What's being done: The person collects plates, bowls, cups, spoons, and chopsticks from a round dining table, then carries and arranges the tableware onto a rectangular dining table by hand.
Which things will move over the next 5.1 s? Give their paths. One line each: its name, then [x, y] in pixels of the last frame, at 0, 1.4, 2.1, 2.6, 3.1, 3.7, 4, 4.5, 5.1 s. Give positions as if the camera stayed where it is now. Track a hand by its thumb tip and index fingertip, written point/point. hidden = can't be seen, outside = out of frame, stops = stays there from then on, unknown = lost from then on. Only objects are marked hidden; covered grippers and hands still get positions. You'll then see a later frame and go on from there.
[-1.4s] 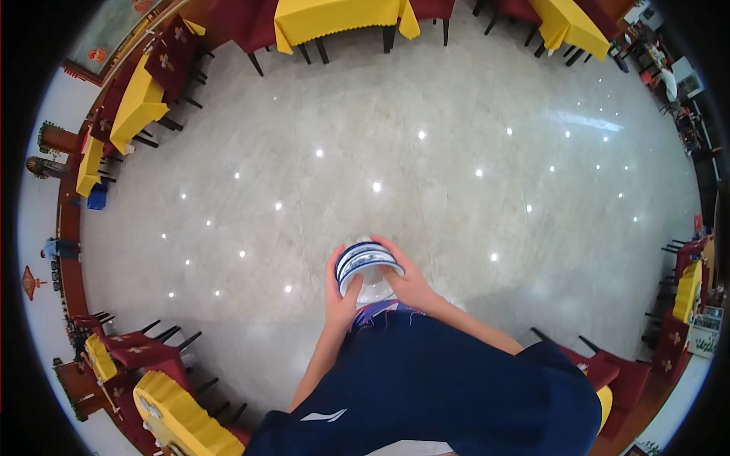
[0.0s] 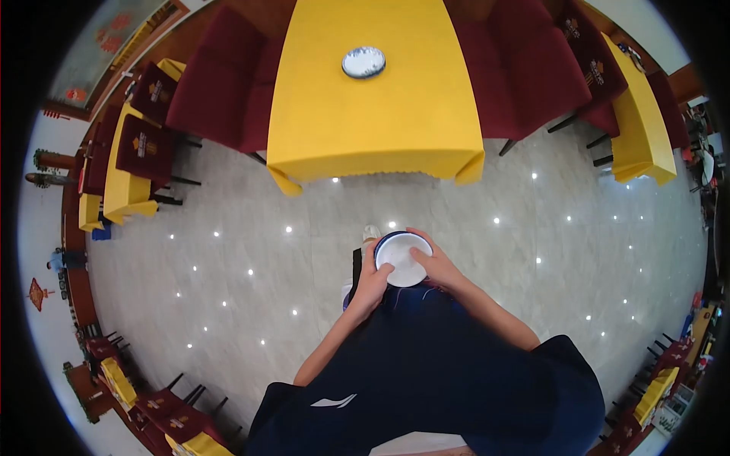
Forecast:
stack of blue-and-white bowls: [403, 258] [404, 50] [393, 54] stops
left hand: [391, 266]/[385, 239] [403, 54]/[394, 60] [323, 152]/[332, 149] [399, 272]/[396, 271] [460, 389]/[459, 384] outside outside outside outside
right hand: [412, 250]/[407, 232] [409, 42]/[411, 40] [401, 339]/[400, 339] [353, 403]/[356, 403] [295, 390]/[295, 386] [339, 453]/[338, 448] outside outside outside

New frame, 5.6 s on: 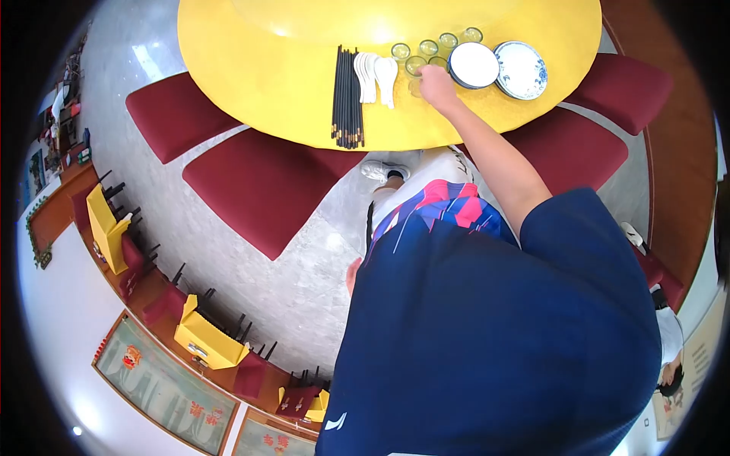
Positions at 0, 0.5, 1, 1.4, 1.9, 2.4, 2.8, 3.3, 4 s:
bunch of green drinking glasses: [424, 73] [402, 129] [314, 298] [293, 353] [252, 368] [229, 369] [215, 372] [209, 376] [208, 363]
left hand: [355, 267]/[355, 260] [317, 220]/[321, 210] [295, 302]/[308, 285] [290, 355]/[287, 341] [255, 370]/[256, 359] [231, 373]/[230, 364] [215, 374]/[214, 369] [209, 378]/[209, 373] [217, 369]/[216, 365]
right hand: [424, 78]/[420, 73] [400, 130]/[395, 122] [317, 306]/[309, 302] [294, 360]/[292, 359] [249, 374]/[251, 372] [229, 373]/[230, 371] [217, 374]/[217, 372] [207, 378]/[209, 377] [208, 364]/[209, 364]

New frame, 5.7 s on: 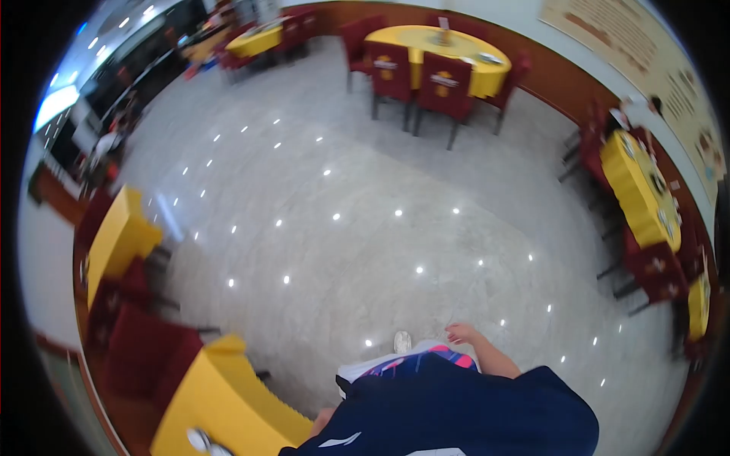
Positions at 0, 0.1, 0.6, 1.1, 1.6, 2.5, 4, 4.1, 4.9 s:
bunch of white ceramic spoons: hidden hidden hidden [476, 64] [476, 64] [475, 63] [481, 38] [479, 39] [479, 52]
white ceramic spoon: hidden hidden hidden hidden hidden [478, 46] [478, 46] [478, 46] [471, 63]
left hand: [339, 409]/[337, 407] [345, 378]/[343, 376] [363, 200]/[362, 204] [483, 129]/[482, 133] [459, 106]/[458, 111] [481, 83]/[480, 87] [484, 38]/[477, 33] [483, 38]/[476, 34] [472, 48]/[472, 51]
right hand: [447, 329]/[444, 330] [479, 307]/[475, 309] [500, 279]/[505, 279] [523, 222]/[531, 228] [532, 127]/[530, 128] [476, 65]/[480, 67] [485, 42]/[482, 42] [484, 43]/[481, 44] [473, 64]/[475, 67]

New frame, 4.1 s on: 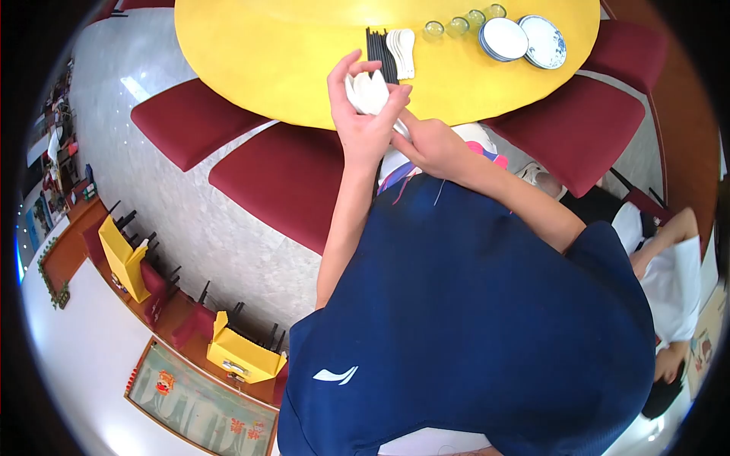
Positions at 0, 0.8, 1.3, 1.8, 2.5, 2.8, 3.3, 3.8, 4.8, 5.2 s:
bunch of white ceramic spoons: [372, 98] [365, 150] [364, 138] [361, 207] [410, 325] [393, 352] [337, 368] [300, 379] [257, 380] [260, 379]
white ceramic spoon: [407, 51] [408, 50] [368, 142] [363, 203] [410, 325] [393, 351] [337, 368] [302, 379] [257, 380] [260, 378]
left hand: [402, 90]/[359, 52] [341, 118]/[353, 115] [329, 117]/[348, 108] [333, 182]/[347, 173] [394, 334]/[391, 325] [380, 359]/[377, 352] [331, 374]/[327, 370] [300, 383]/[299, 381] [255, 380]/[256, 379] [259, 380]/[261, 379]
right hand: [391, 137]/[390, 112] [405, 69]/[415, 77] [381, 162]/[389, 162] outside outside outside [316, 379]/[323, 375] [297, 379]/[300, 376] [258, 381]/[258, 379] [258, 378]/[258, 376]

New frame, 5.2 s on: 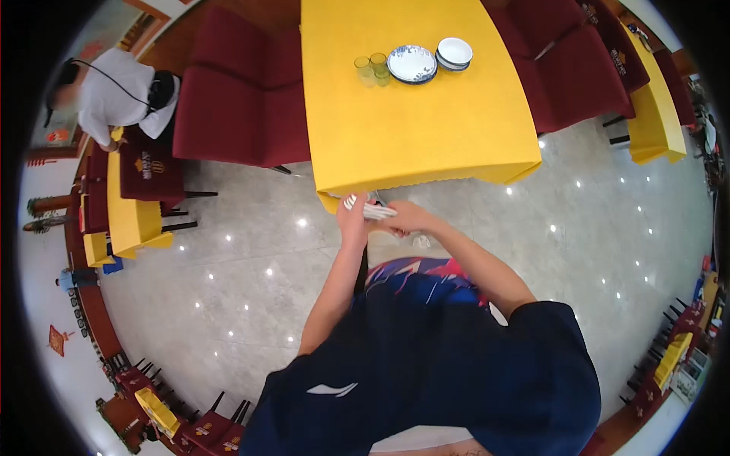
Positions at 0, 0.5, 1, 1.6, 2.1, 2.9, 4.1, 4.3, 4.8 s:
bunch of white ceramic spoons: [368, 209] [382, 108] [392, 100] [396, 97] [396, 97] hidden hidden hidden hidden
white ceramic spoon: [368, 209] [383, 109] [392, 100] [397, 91] [397, 91] hidden hidden hidden hidden
left hand: [365, 194]/[358, 192] [377, 94]/[371, 98] [386, 86]/[375, 91] [375, 100]/[363, 101] [365, 175]/[365, 176] [486, 393]/[485, 388] outside outside outside
right hand: [381, 221]/[387, 221] [398, 105]/[396, 113] [406, 103]/[405, 108] [436, 155]/[437, 156] [416, 346]/[415, 339] [389, 423]/[391, 420] outside outside outside

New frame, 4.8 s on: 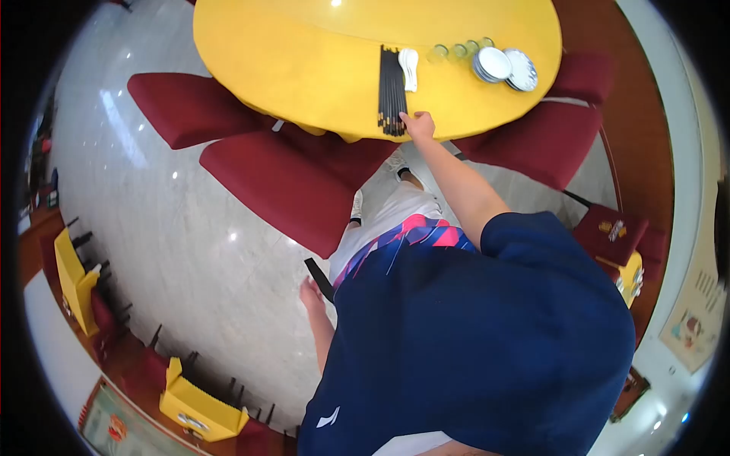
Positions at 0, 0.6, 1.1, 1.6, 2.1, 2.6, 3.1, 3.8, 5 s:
pair of black chopsticks: [403, 93] [402, 91] [385, 90] [365, 152] [360, 153] [351, 154] [360, 159] [344, 157] [325, 168]
small bunch of black chopsticks: [396, 91] [396, 91] [396, 91] [396, 91] [394, 91] [397, 90] [397, 92] [395, 92] [323, 167]
left hand: [307, 277]/[311, 273] [349, 226]/[352, 226] [370, 138]/[364, 134] [356, 131]/[375, 129] [352, 135]/[372, 144] [344, 135]/[360, 146] [356, 141]/[376, 149] [339, 136]/[361, 139] [310, 145]/[319, 172]
right hand: [400, 113]/[417, 115] [400, 107]/[409, 110] [396, 132]/[400, 135] [400, 111]/[411, 115] [397, 112]/[407, 117] [396, 114]/[405, 113] [397, 112]/[408, 115] [394, 115]/[405, 121] [392, 107]/[405, 119]

